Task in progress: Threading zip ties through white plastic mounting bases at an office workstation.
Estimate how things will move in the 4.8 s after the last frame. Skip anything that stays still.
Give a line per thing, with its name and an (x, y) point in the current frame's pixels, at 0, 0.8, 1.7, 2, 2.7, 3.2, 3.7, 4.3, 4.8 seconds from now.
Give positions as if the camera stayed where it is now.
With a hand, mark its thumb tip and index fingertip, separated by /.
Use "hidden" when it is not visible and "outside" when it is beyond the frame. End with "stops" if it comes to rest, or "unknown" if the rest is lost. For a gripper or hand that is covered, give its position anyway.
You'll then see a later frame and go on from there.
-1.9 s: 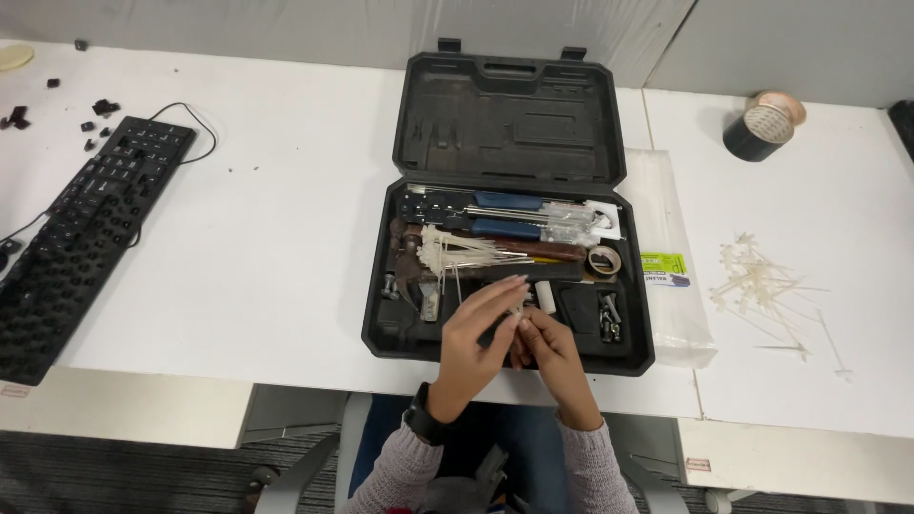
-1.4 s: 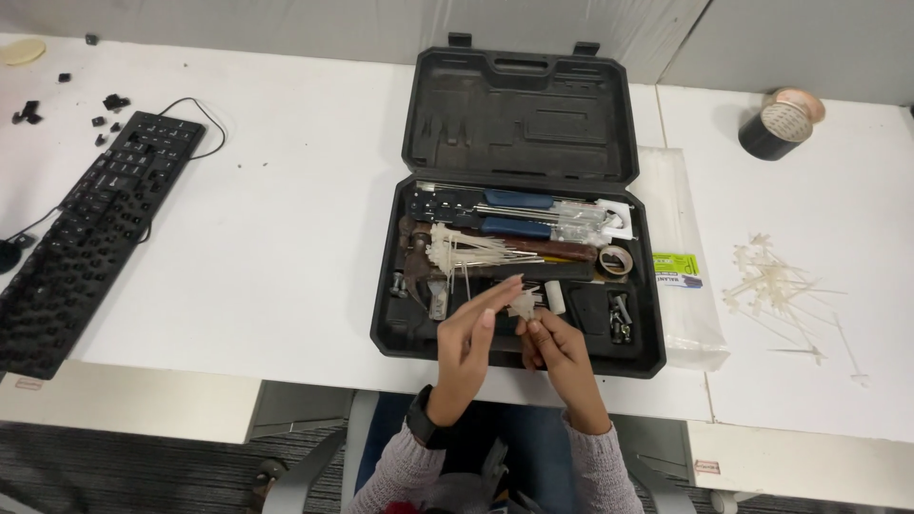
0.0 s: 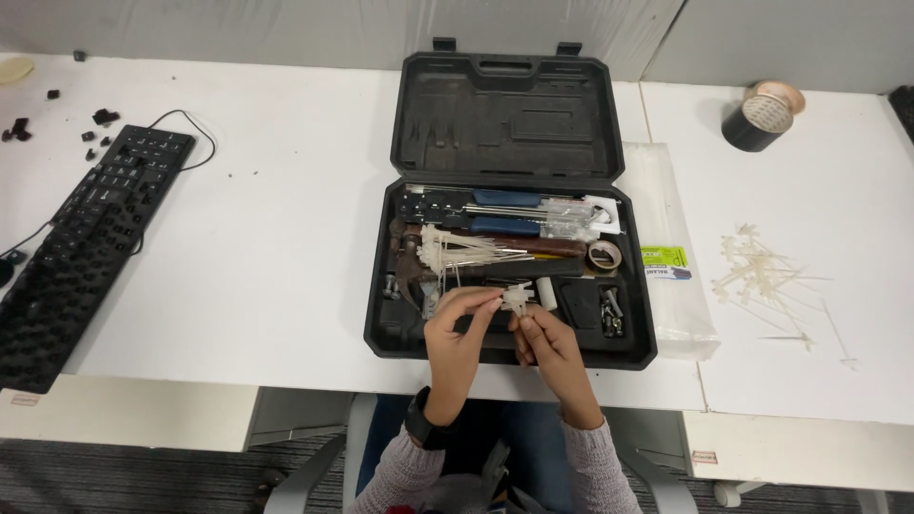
small bunch of white zip ties: (517, 298) (522, 298) (522, 311) (532, 308) (508, 303) (511, 304) (502, 306) (512, 311) (505, 313)
left hand: (496, 302)/(497, 290) (520, 318)/(511, 288) (505, 323)/(513, 316) (528, 347)/(531, 317) (530, 318)/(511, 277) (526, 313)/(517, 275) (513, 309)/(516, 290) (512, 306)/(520, 302) (501, 319)/(509, 302)
right hand: (526, 318)/(511, 330) (523, 319)/(510, 323) (527, 316)/(512, 324) (537, 309)/(519, 312) (525, 320)/(509, 319) (524, 319)/(513, 314) (514, 325)/(506, 317) (513, 326)/(507, 313) (516, 321)/(506, 309)

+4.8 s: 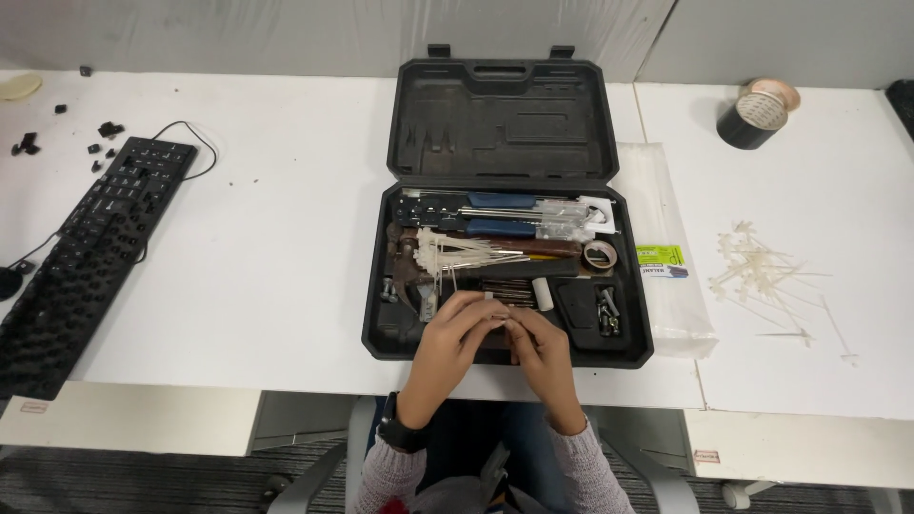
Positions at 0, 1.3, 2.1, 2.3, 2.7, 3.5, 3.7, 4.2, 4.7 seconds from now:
small bunch of white zip ties: (498, 314) (490, 295) (498, 293) stops
right hand: (511, 322)/(500, 310) (504, 324)/(487, 311) (509, 295)/(496, 276) (512, 297)/(497, 277) (511, 296)/(499, 278) (510, 304)/(505, 290) (515, 299)/(511, 286) (512, 302)/(514, 293) (510, 305)/(513, 297)

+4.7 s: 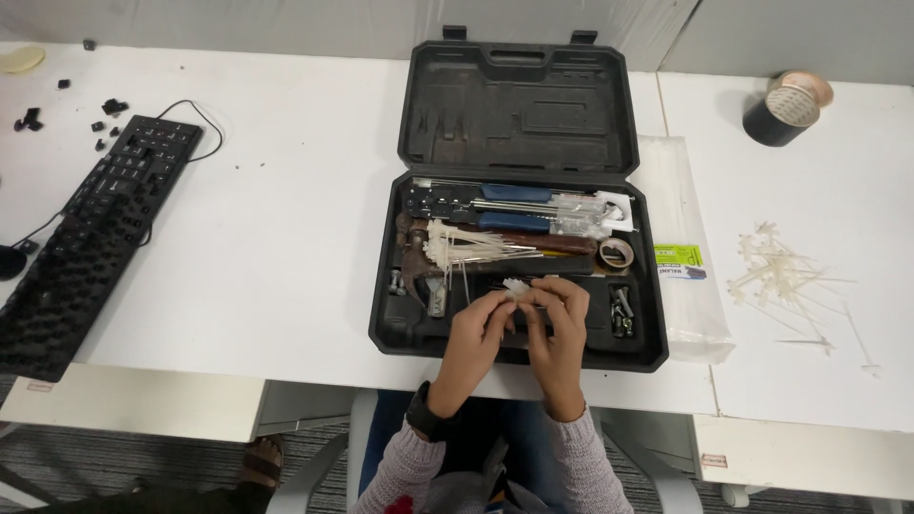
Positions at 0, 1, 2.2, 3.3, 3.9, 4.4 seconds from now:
left hand: (511, 306)/(517, 296) (515, 315)/(521, 311) (511, 310)/(517, 323) (497, 301)/(509, 319) stops
right hand: (523, 304)/(526, 296) (525, 305)/(521, 286) (535, 302)/(529, 289) (514, 323)/(523, 306) (519, 312)/(528, 304) (523, 316)/(526, 307)

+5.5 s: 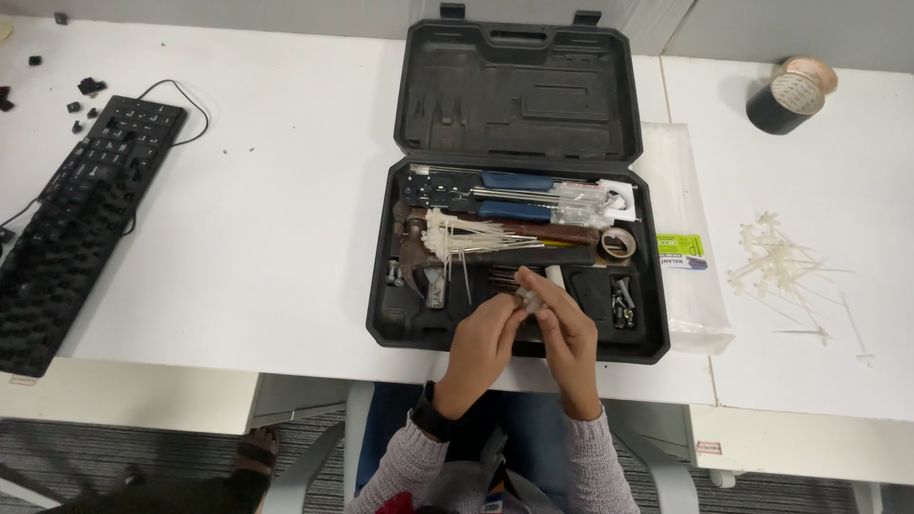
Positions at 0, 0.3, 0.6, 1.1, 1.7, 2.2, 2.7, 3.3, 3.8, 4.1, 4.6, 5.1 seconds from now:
small bunch of white zip ties: (527, 298) (522, 301) (529, 302) (527, 302) (538, 309) (544, 291) (545, 303) (540, 289) (538, 301) (548, 284) (551, 285) (542, 291)
left hand: (523, 312)/(520, 306) (522, 314)/(519, 307) (521, 316)/(521, 317) (516, 312)/(525, 315) (523, 321)/(534, 341) (532, 319)/(544, 317) (532, 326)/(543, 344) (511, 307)/(514, 260) (535, 320)/(549, 276) (514, 322)/(510, 298) (511, 321)/(517, 311) (510, 314)/(512, 308)
right hand: (537, 306)/(530, 274) (529, 304)/(519, 277) (540, 306)/(536, 272) (527, 315)/(543, 268) (531, 326)/(512, 306) (545, 296)/(521, 290) (544, 320)/(527, 343) (534, 302)/(521, 300) (531, 307)/(519, 313) (545, 291)/(530, 289) (547, 292)/(531, 293) (534, 302)/(521, 305)

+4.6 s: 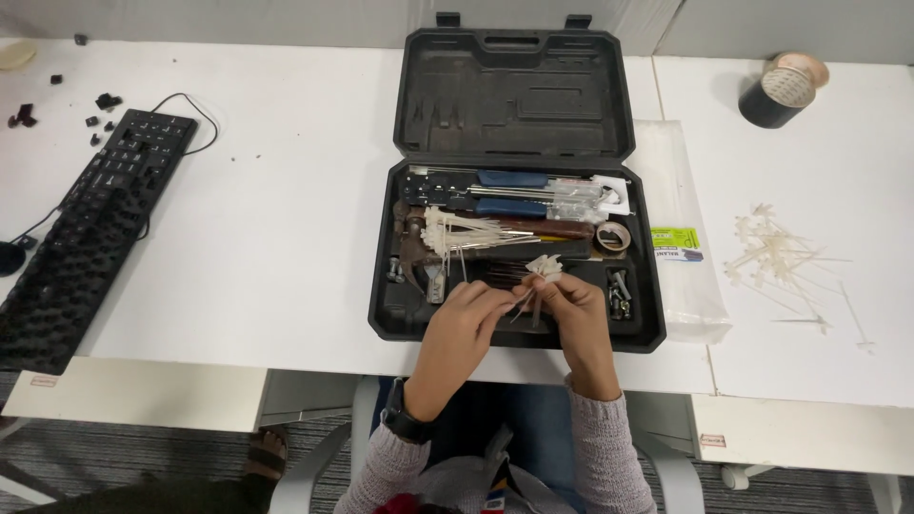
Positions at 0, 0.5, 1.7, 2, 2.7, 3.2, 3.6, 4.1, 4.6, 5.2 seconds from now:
small bunch of white zip ties: (543, 271) (535, 278) (500, 282) (502, 286) (498, 284) (499, 283) (495, 308) (483, 325) (481, 338) (495, 342)
left hand: (505, 306)/(511, 296) (503, 300)/(505, 294) (499, 308)/(507, 292) (497, 305)/(498, 297) (493, 302)/(484, 297) (489, 299)/(480, 286) (478, 303)/(482, 303) (488, 295)/(492, 297) (490, 321)/(496, 315) (492, 327)/(508, 320)
right hand: (540, 279)/(525, 281) (528, 290)/(516, 293) (515, 298)/(516, 275) (512, 298)/(514, 299) (511, 300)/(513, 288) (520, 293)/(523, 298) (520, 311)/(520, 321) (511, 329)/(511, 335) (509, 334)/(507, 342) (524, 337)/(520, 341)

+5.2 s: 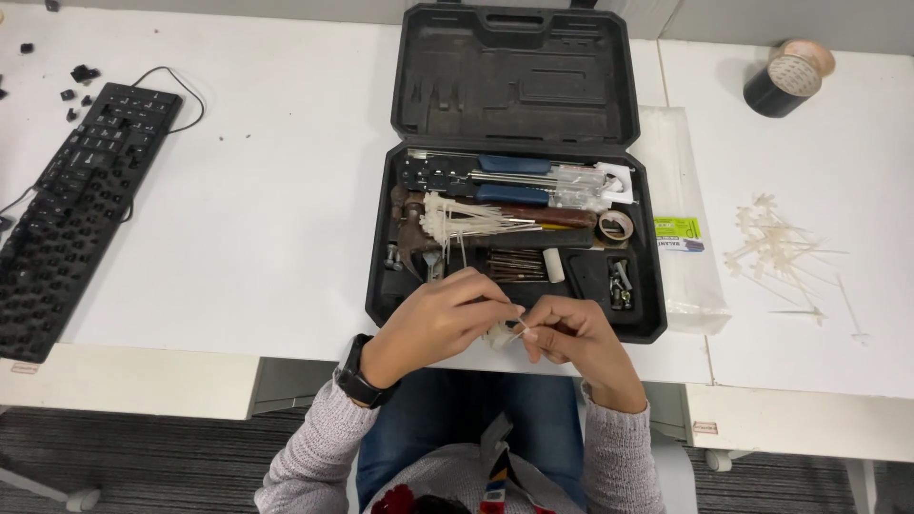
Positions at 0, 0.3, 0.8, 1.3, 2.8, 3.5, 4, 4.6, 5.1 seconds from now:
small bunch of white zip ties: (500, 334) (499, 336) (500, 332) (500, 334) (511, 296) (503, 286) (516, 286) (517, 287) (532, 286)
left hand: (498, 319)/(515, 312) (494, 321)/(514, 314) (492, 318)/(511, 312) (490, 320)/(509, 314) (519, 317)/(527, 314) (512, 316)/(509, 329) (518, 324)/(514, 330) (509, 313)/(511, 302) (520, 314)/(525, 304)
right hand: (529, 329)/(525, 333) (528, 327)/(525, 333) (525, 328)/(524, 334) (525, 328)/(523, 334) (533, 307)/(525, 311) (523, 304)/(522, 292) (529, 307)/(532, 297) (531, 304)/(538, 276) (547, 302)/(553, 288)

